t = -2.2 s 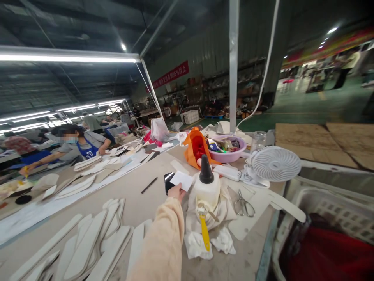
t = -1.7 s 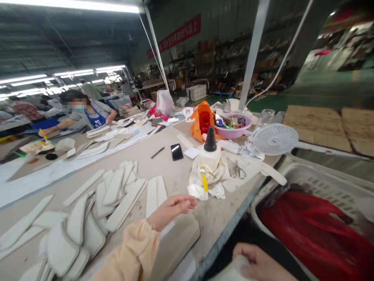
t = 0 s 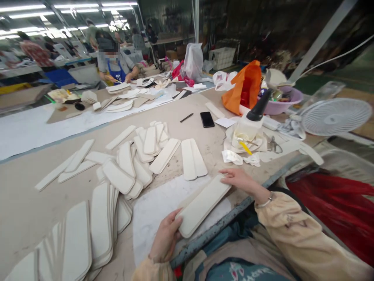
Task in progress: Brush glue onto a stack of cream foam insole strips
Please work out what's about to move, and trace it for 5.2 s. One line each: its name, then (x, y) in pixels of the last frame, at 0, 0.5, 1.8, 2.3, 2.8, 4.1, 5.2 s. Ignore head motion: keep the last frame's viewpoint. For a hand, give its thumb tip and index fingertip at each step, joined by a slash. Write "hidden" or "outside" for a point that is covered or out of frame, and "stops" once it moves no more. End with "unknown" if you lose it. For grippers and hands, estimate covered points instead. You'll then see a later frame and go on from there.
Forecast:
layered cream insole strip: (204, 205) (202, 206) (195, 201) (151, 186) (109, 173) stops
yellow glue brush: (245, 147) (245, 147) (245, 147) (245, 147) (245, 147) (257, 141) (254, 135)
left hand: (183, 216)/(186, 208) (183, 214)/(186, 212) (168, 212)/(171, 214) unknown

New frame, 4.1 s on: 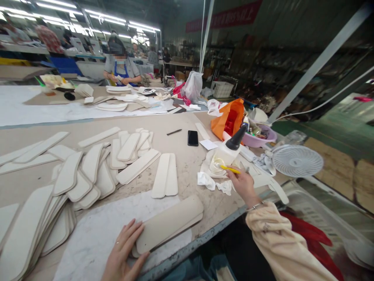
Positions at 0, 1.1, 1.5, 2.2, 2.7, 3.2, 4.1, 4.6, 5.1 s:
yellow glue brush: (230, 169) (228, 163) (223, 172) (232, 164) (242, 188) (168, 233) (212, 206) (164, 238) (206, 211)
right hand: (228, 171)/(227, 167) (228, 166)/(226, 162) (222, 174)/(220, 169) (230, 166)/(227, 162) (243, 187)/(244, 187) (172, 228)/(170, 227) (212, 203)/(212, 203) (166, 232)/(165, 232) (206, 207)/(206, 208)

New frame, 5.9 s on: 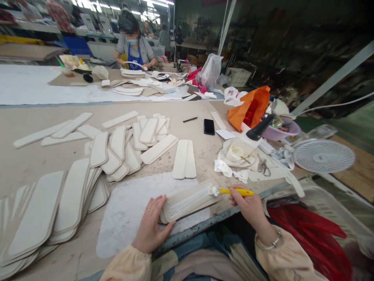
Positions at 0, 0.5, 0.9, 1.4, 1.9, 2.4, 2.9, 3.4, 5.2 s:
yellow glue brush: (231, 191) (192, 201) (197, 205) (240, 185) (199, 220) (233, 196) (215, 196) (195, 208) (250, 175)
left hand: (171, 219)/(166, 197) (171, 219)/(164, 196) (171, 219)/(165, 197) (170, 218)/(165, 198) (171, 219)/(165, 197) (171, 219)/(165, 198) (171, 218)/(165, 198) (172, 221)/(165, 197) (168, 185)/(161, 179)
right hand: (229, 189)/(227, 190) (195, 197)/(193, 197) (203, 200)/(199, 201) (238, 185)/(235, 183) (200, 223)/(193, 220) (232, 200)/(229, 196) (214, 200)/(210, 197) (197, 206)/(193, 205) (255, 172)/(250, 172)

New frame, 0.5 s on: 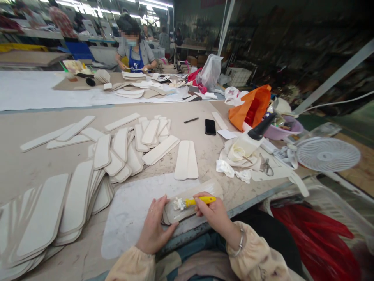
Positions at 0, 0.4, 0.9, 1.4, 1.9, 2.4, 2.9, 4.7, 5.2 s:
yellow glue brush: (195, 201) (199, 206) (243, 186) (202, 220) (236, 196) (217, 197) (197, 209) (252, 175) (259, 176)
left hand: (174, 220)/(167, 197) (174, 220)/(167, 199) (173, 219)/(168, 199) (174, 220)/(168, 198) (174, 220)/(168, 199) (174, 219)/(168, 199) (175, 222)/(167, 198) (170, 186)/(164, 181) (187, 175)/(180, 172)
right hand: (197, 198)/(195, 198) (205, 201)/(201, 201) (241, 185)/(238, 183) (203, 224)/(196, 221) (235, 200)/(231, 196) (217, 200)/(212, 197) (200, 207)/(196, 206) (258, 172)/(252, 172) (266, 174)/(258, 173)

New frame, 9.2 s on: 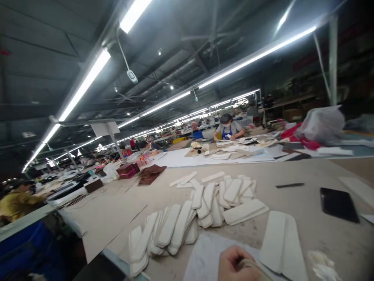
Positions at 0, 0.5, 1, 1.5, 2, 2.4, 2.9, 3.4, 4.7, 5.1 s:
cream foam insole strip: (252, 271) outside outside outside outside outside outside outside outside outside
left hand: (259, 274)/(249, 265) (216, 237)/(213, 234) (217, 239)/(217, 236) (236, 263)/(230, 261) outside outside/(238, 280) outside outside (250, 266)/(246, 259) (259, 248)/(254, 241)

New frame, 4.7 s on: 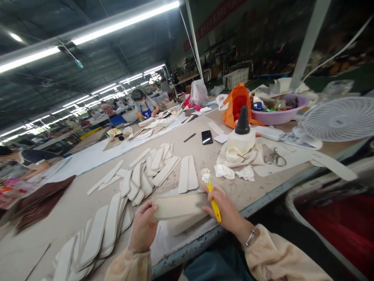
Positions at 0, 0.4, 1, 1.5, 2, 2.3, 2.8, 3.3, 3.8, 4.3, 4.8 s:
yellow glue brush: (212, 197) (215, 206) (218, 205) (216, 202) (213, 204) (208, 208) (212, 201) (220, 193) (215, 193) (198, 206) (188, 210)
cream foam insole strip: (180, 205) (182, 209) (180, 210) (182, 209) (180, 211) (175, 213) (135, 197) (131, 193) (128, 190) stops
beige insole backing strip: (180, 207) (182, 211) (181, 212) (182, 210) (181, 212) (175, 214) (135, 198) (131, 194) (128, 191) stops
left hand: (158, 205)/(157, 203) (156, 189)/(155, 187) (152, 186)/(154, 187) (151, 196)/(152, 190) (164, 205)/(164, 198) (168, 208)/(168, 204) (129, 191)/(129, 187) unknown
right hand: (206, 207)/(208, 203) (206, 210)/(212, 209) (207, 211)/(215, 208) (206, 207)/(214, 206) (203, 208)/(210, 207) (199, 212)/(206, 210) (204, 206)/(209, 205) (213, 194)/(212, 192) (217, 187)/(212, 192) (195, 203)/(195, 208) (186, 209)/(185, 212)

